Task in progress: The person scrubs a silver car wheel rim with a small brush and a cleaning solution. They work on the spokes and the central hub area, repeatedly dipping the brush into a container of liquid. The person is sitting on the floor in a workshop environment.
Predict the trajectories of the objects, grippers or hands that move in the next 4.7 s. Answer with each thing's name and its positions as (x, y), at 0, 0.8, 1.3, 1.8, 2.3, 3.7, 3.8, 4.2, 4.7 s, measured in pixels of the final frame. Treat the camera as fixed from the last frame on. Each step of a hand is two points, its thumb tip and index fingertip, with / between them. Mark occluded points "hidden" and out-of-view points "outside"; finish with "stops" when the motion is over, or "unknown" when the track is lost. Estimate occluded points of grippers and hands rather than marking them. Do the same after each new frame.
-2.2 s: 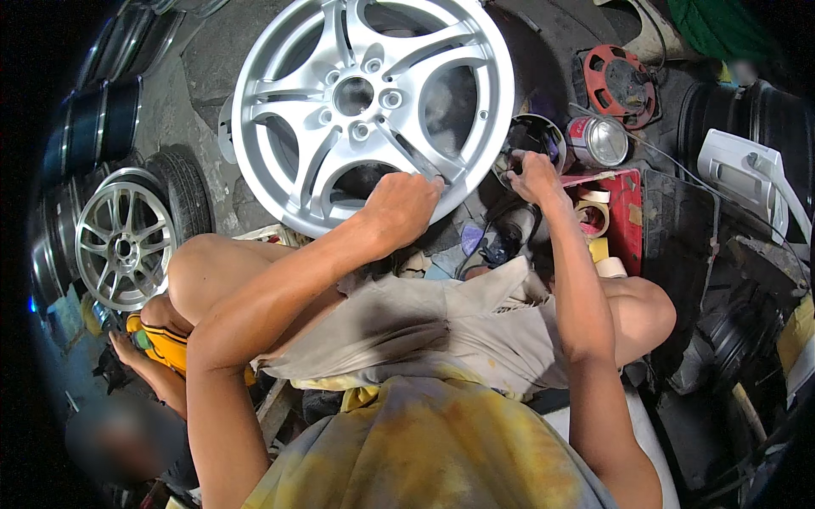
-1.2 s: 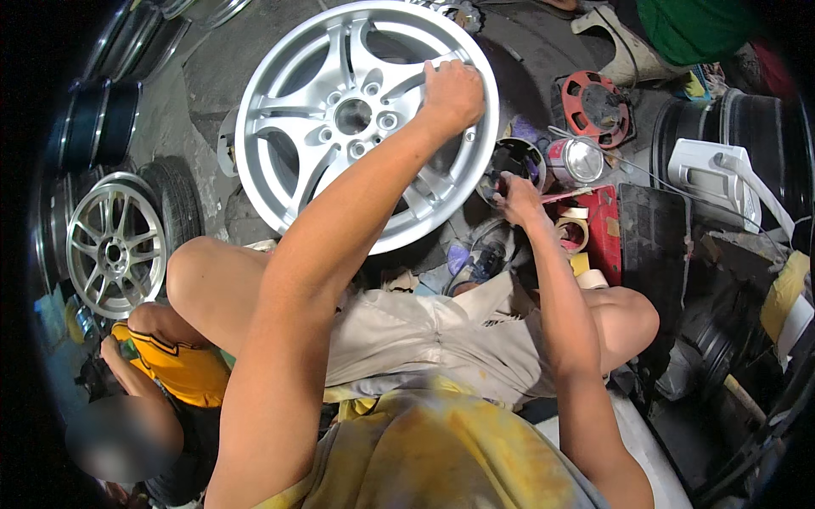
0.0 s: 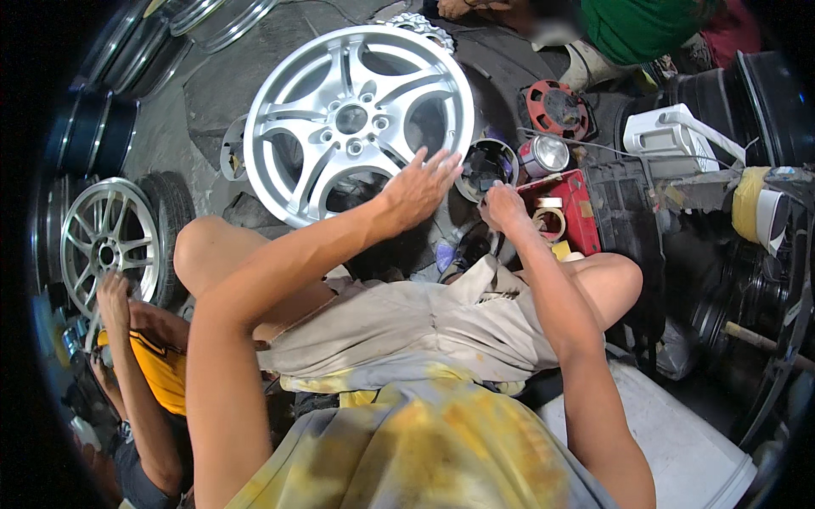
small grey scrubbing tool: (484, 201) hidden hidden hidden (537, 189) (425, 179) (426, 163) (437, 179) (442, 180)
left hand: (436, 192)/(457, 166) (363, 228)/(358, 232) (420, 254)/(413, 251) (426, 238)/(419, 237) (523, 177)/(531, 172) (330, 163)/(344, 149) (322, 163)/(334, 147) (307, 175)/(318, 162) (288, 175)/(295, 167)
right hand: (484, 201)/(492, 197) (495, 203)/(494, 196) (560, 217)/(565, 219) (552, 220)/(556, 220) (546, 188)/(533, 185) (429, 173)/(428, 171) (427, 170)/(425, 167) (437, 182)/(443, 180) (440, 179)/(447, 181)

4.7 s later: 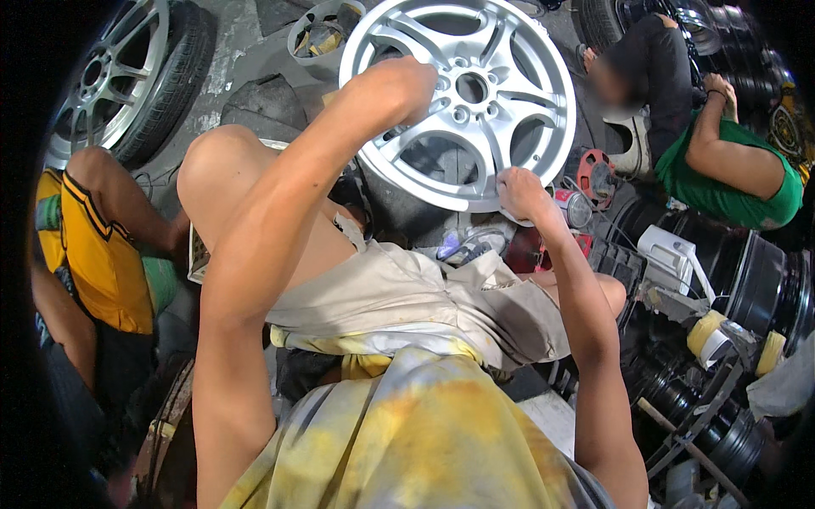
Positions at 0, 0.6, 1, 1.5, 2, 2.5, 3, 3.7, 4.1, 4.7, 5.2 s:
beige wiping rag: hidden hidden hidden hidden hidden hidden hidden (506, 108) (501, 116) (503, 123) (502, 139)
small grey scrubbing tool: (500, 186) (504, 181) (506, 175) (506, 161) (501, 150) (502, 143) (503, 172) (499, 188) (496, 181) (507, 162) (502, 178)
left hand: (402, 99)/(409, 95) (408, 96)/(410, 90) (407, 98)/(414, 93) (420, 99)/(427, 94) (418, 98)/(430, 85) (414, 102)/(431, 87) (418, 99)/(428, 89) (486, 110)/(499, 103) (485, 123)/(492, 115) (487, 133)/(488, 131) (487, 145)/(491, 144)
right hand: (502, 184)/(502, 188) (506, 182)/(502, 180) (507, 180)/(504, 176) (499, 163)/(498, 165) (516, 160)/(498, 146) (511, 162)/(503, 152) (520, 179)/(507, 174) (500, 192)/(500, 194) (496, 183)/(493, 183) (510, 175)/(502, 166) (501, 185)/(500, 187)

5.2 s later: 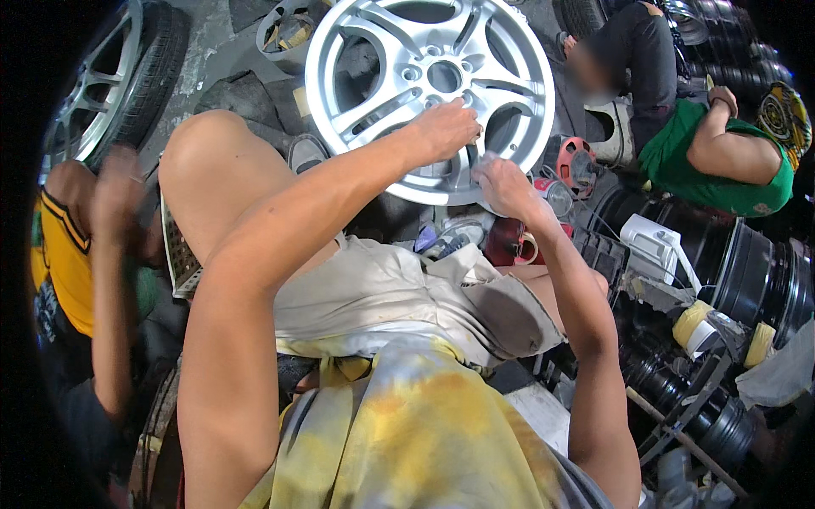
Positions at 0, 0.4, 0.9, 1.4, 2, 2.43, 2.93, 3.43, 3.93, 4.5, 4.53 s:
beige wiping rag: (478, 130) hidden hidden hidden (458, 166) (453, 159) (457, 163) hidden hidden (517, 211) (525, 212)
small grey scrubbing tool: (479, 169) (476, 166) (477, 178) (517, 211) (554, 244) hidden hidden hidden hidden hidden hidden
left hand: (462, 136)/(467, 135) (462, 139)/(465, 136) (459, 146)/(461, 143) (465, 142)/(467, 141) (441, 162)/(457, 165) (449, 165)/(447, 164) (447, 174)/(449, 168) (444, 165)/(440, 161) (445, 170)/(440, 163) (493, 242)/(526, 215) (487, 247)/(523, 218)
right hand: (478, 177)/(477, 179) (478, 177)/(478, 180) (479, 177)/(479, 182) (559, 224)/(555, 219) (557, 247)/(552, 243) (531, 237)/(530, 235) (534, 232)/(532, 233) (510, 225)/(517, 214) (497, 229)/(498, 225) (517, 212)/(512, 208) (517, 213)/(514, 210)

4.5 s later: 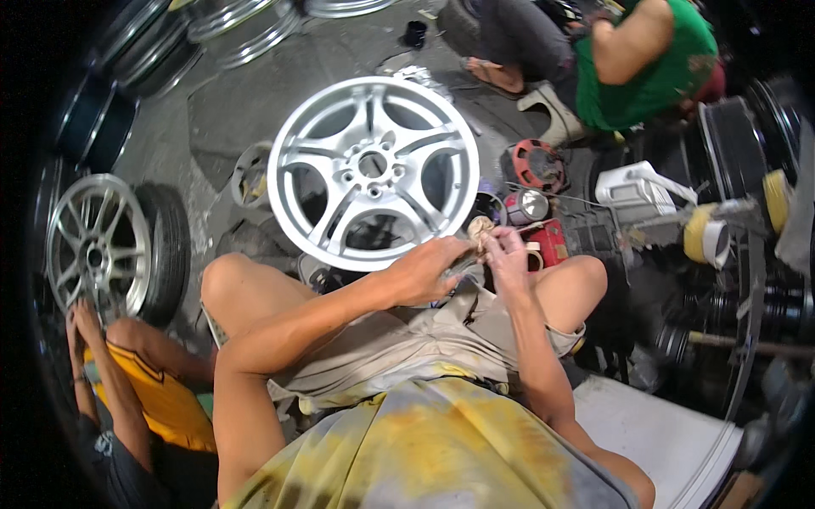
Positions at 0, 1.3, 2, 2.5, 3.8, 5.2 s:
beige wiping rag: (480, 233) (380, 217) (359, 239) (365, 256) (438, 101) (402, 146)
left hand: (459, 277)/(475, 240) (415, 297)/(412, 293) (434, 310)/(433, 310) (430, 332)/(432, 332) (411, 299)/(408, 280) (415, 256)/(409, 245)
right hand: (479, 237)/(478, 236) (386, 213)/(386, 208) (367, 245)/(363, 231) (370, 276)/(374, 261) (436, 106)/(433, 101) (407, 154)/(404, 145)

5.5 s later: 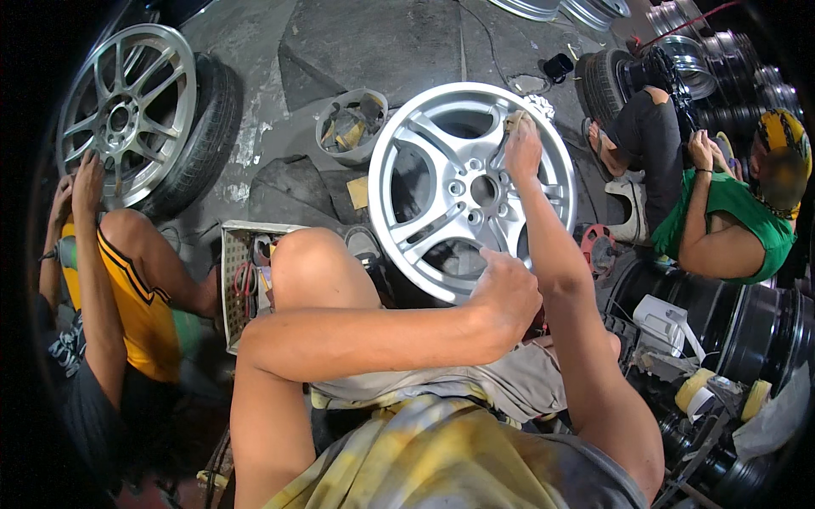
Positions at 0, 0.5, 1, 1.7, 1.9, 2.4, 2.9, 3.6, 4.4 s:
beige wiping rag: (516, 122) (504, 138) (484, 142) (420, 232) (446, 192) (430, 224) (422, 232) (436, 235) (427, 231)
left hand: (501, 306)/(498, 296) (495, 313)/(494, 302) (505, 315)/(501, 302) (502, 355)/(500, 336) (500, 352)/(500, 340) (464, 373)/(461, 369) (467, 362)/(461, 353) (472, 356)/(470, 344) (468, 353)/(466, 345)
right hand: (515, 129)/(516, 119) (495, 152)/(495, 138) (483, 150)/(485, 142) (424, 254)/(417, 243) (445, 204)/(445, 196) (415, 250)/(417, 237) (392, 263)/(403, 252) (406, 261)/(415, 244) (395, 259)/(407, 242)

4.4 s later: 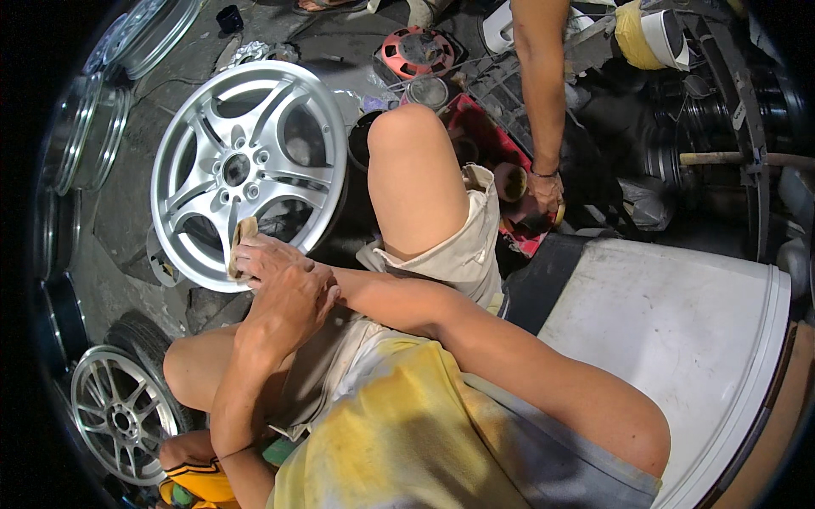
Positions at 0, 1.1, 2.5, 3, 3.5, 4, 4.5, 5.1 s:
beige wiping rag: (242, 244) (261, 237) hidden hidden (546, 203) (529, 221) (535, 224) (541, 226)
red toolbox with black lid: (502, 172) (502, 172) (510, 161) (523, 175) (502, 163) (504, 169) (514, 172) (504, 169)
left hand: (329, 291)/(325, 285) (332, 273)/(333, 259) (254, 267)/(253, 257) (295, 247)/(294, 235) (278, 258)/(275, 251) (373, 181)/(357, 176) (378, 175)/(375, 167) (327, 202)/(325, 198)
right hand: (251, 285)/(241, 268) (256, 237)/(260, 232) (544, 177)/(558, 148) (525, 174)/(537, 167) (527, 170)/(543, 173) (524, 214)/(542, 178) (598, 172)/(604, 178) (548, 200)/(557, 205)

